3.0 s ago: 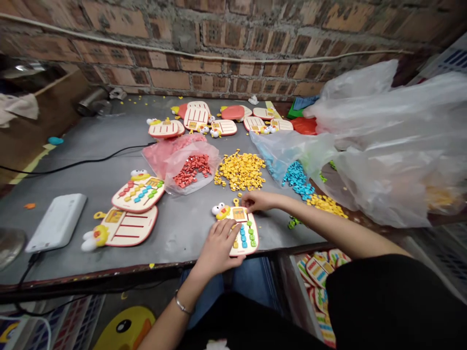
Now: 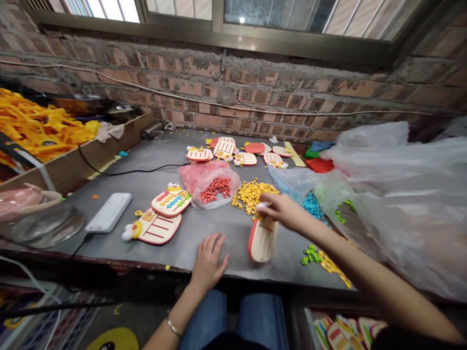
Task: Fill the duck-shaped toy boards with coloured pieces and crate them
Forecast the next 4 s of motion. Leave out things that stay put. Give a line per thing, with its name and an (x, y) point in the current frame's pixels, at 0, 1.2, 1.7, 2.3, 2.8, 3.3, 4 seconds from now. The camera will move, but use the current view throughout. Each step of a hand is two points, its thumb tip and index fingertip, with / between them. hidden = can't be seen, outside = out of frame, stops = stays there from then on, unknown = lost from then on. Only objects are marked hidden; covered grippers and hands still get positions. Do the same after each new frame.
duck-shaped toy board: (263, 237) (246, 254) (235, 256) (245, 251) (246, 250) (247, 251) (243, 248)
left hand: (223, 254)/(225, 237) (238, 274)/(233, 241) (239, 276)/(234, 240) (237, 273)/(234, 240) (236, 268)/(233, 239) (243, 270)/(239, 233) (242, 269)/(233, 230)
right hand: (255, 208)/(259, 206) (214, 191)/(214, 183) unknown

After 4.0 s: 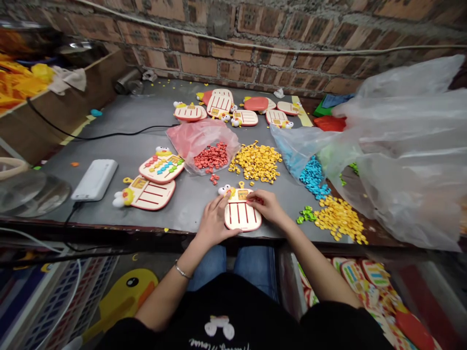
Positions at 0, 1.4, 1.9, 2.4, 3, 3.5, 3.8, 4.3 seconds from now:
left hand: (239, 229)/(230, 194) (239, 230)/(231, 195) (238, 227)/(231, 200) (239, 227)/(236, 202) (239, 229)/(238, 208) (238, 226)/(234, 216) stops
right hand: (247, 201)/(245, 200) (243, 200)/(241, 196) (268, 196)/(263, 193) (255, 194)/(250, 194) (234, 201)/(229, 193) (272, 200)/(266, 200) (256, 191)/(254, 191) (253, 199)/(251, 203)

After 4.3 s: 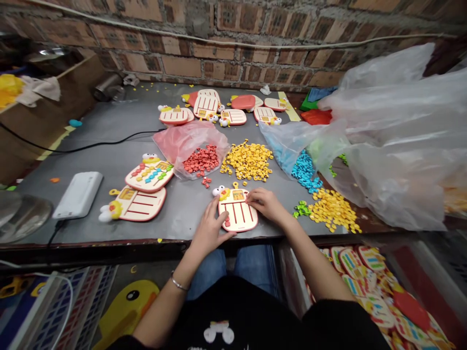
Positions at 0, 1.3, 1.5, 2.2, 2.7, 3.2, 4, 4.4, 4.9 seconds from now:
small red piece: (247, 197) (228, 220) stops
small red piece: hidden (250, 194) (226, 214) stops
small red piece: hidden hidden hidden (233, 197) (227, 210) stops
left hand: (233, 231)/(229, 217) (234, 233)/(230, 205) (234, 233)/(229, 206) (232, 233)/(226, 208) (232, 232)/(227, 203) stops
right hand: (246, 200)/(245, 203) (249, 193)/(246, 194) (251, 200)/(248, 202) (234, 205)/(231, 195) (233, 198)/(230, 194) (250, 188)/(248, 188) (249, 197)/(245, 198) (249, 203)/(247, 205) (250, 204)/(243, 194)

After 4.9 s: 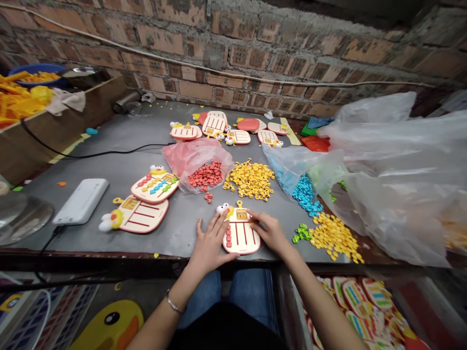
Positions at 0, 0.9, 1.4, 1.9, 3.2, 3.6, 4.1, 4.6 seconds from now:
small yellow piece: hidden (237, 220) (239, 247) stops
small yellow piece: hidden hidden hidden (260, 196) (238, 241) stops
small yellow piece: hidden hidden hidden hidden hidden (262, 200) (249, 218) (238, 236)
left hand: (236, 252)/(231, 220) (233, 252)/(232, 222) (233, 251)/(233, 225) (239, 252)/(237, 227) (243, 263)/(237, 223) (242, 260)/(238, 238) (239, 255)/(235, 235) (238, 256)/(237, 232)
right hand: (252, 223)/(245, 213) (239, 221)/(240, 224) (257, 206)/(254, 203) (261, 199)/(255, 197) (259, 207)/(256, 202) (261, 203)/(258, 202) (251, 222)/(249, 226) (248, 221)/(245, 216)

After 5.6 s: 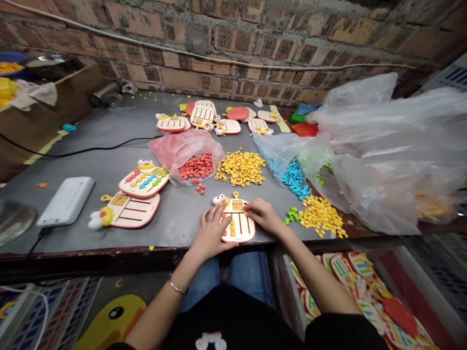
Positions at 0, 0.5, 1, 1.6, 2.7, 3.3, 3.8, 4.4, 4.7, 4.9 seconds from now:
small yellow piece: (244, 209) (232, 218) (232, 218) hidden hidden hidden hidden hidden hidden hidden
small blue piece: hidden hidden hidden (261, 195) (246, 211) (242, 235) stops
small blue piece: hidden hidden hidden hidden (251, 199) (251, 199) (253, 200) (245, 206) (245, 212) (242, 216)
left hand: (236, 243)/(232, 220) (233, 240)/(234, 213) (236, 242)/(235, 214) stops
right hand: (245, 211)/(242, 209) (266, 198)/(261, 194) (291, 191)/(287, 188) (261, 197)/(259, 195) (244, 216)/(242, 220) (244, 229)/(240, 229) (252, 202)/(250, 202) (249, 211)/(243, 209) (247, 214)/(243, 215) (245, 217)/(240, 210)

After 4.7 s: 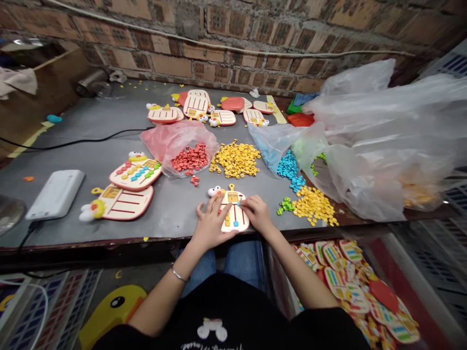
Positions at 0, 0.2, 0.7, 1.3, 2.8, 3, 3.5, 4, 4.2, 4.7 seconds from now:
small blue piece: (239, 203) (236, 206) (235, 220) stops
small blue piece: hidden hidden (248, 201) (238, 196) (234, 215) stops
small blue piece: hidden hidden hidden hidden hidden hidden (279, 175) (242, 194) (242, 197) (236, 210)
right hand: (240, 205)/(237, 206) (238, 208)/(234, 201) (249, 206)/(244, 199) (239, 195)/(239, 197) (237, 214)/(231, 203) (269, 191)/(265, 185) (279, 178)/(275, 176) (242, 196)/(240, 199) (242, 200)/(241, 204) (241, 212)/(238, 205)

